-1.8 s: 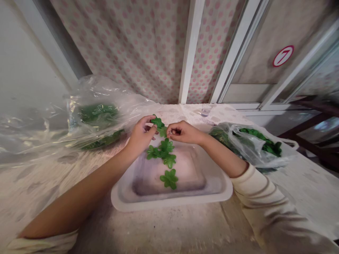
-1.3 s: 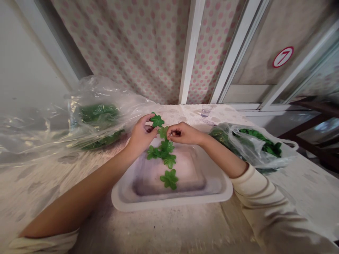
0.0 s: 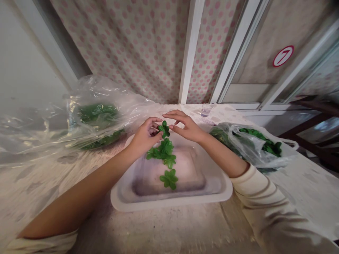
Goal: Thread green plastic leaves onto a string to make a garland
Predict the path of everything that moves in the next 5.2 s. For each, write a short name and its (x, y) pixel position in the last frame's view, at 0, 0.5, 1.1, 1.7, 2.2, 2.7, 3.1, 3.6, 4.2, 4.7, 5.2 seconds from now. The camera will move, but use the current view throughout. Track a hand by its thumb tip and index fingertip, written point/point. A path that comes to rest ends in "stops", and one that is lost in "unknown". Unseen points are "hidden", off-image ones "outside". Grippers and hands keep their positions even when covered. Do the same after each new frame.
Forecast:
left hand: (164, 134)/(162, 122) (164, 134)/(159, 121) (163, 134)/(158, 121) (164, 133)/(158, 120) (164, 133)/(158, 120) (164, 133)/(158, 121) (164, 133)/(158, 121) (164, 133)/(158, 120) (166, 137)/(162, 123) (166, 137)/(163, 125) (164, 136)/(166, 128)
right hand: (169, 126)/(162, 117) (169, 126)/(162, 122) (170, 127)/(162, 122) (170, 125)/(163, 121) (170, 125)/(163, 122) (170, 125)/(164, 123) (169, 125)/(163, 123) (169, 125)/(164, 124) (170, 128)/(169, 127) stops

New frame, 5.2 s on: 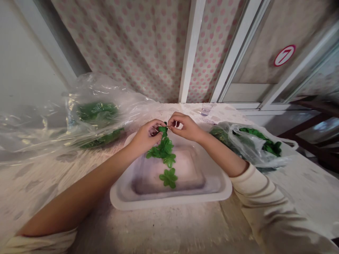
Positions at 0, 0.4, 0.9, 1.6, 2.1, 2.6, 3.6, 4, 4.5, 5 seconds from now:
left hand: (164, 135)/(166, 127) (165, 135)/(166, 129) (166, 132)/(164, 132) (162, 126)/(165, 129) (159, 124)/(165, 128) (158, 121)/(164, 127) (157, 121)/(163, 128) (155, 120)/(161, 123) (156, 118)/(160, 122) (154, 119)/(158, 120)

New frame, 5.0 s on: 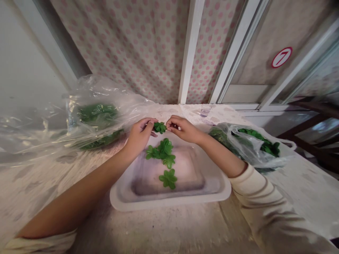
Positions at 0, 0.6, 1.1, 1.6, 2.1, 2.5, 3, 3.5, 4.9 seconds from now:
stack of green plastic leaves: (159, 127) (159, 126) (160, 128) (163, 131) (162, 131) (159, 128) (157, 126) (156, 123) (154, 121)
left hand: (154, 121)/(158, 121) (157, 122)/(157, 121) (161, 128)/(159, 123) (164, 132)/(163, 126) (161, 129)/(161, 125) (157, 126)/(158, 122) (155, 126)/(156, 120) (155, 126)/(154, 117) (155, 124)/(146, 112)
right hand: (169, 129)/(168, 130) (169, 129)/(168, 130) (169, 127)/(170, 128) (168, 130)/(166, 130) (167, 129)/(167, 130) (168, 128)/(167, 129) (168, 128)/(167, 130) (167, 129)/(167, 131) (168, 126)/(163, 123)

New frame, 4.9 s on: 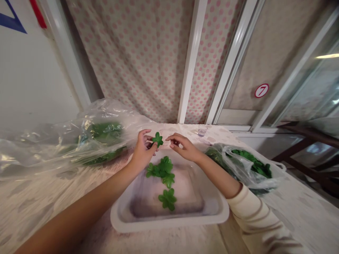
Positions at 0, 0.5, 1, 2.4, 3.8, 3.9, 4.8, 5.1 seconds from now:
stack of green plastic leaves: (157, 140) (162, 144) (162, 145) (165, 149) stops
left hand: (158, 143)/(151, 132) (164, 147)/(157, 136) (163, 147)/(156, 136) (166, 152)/(161, 139) stops

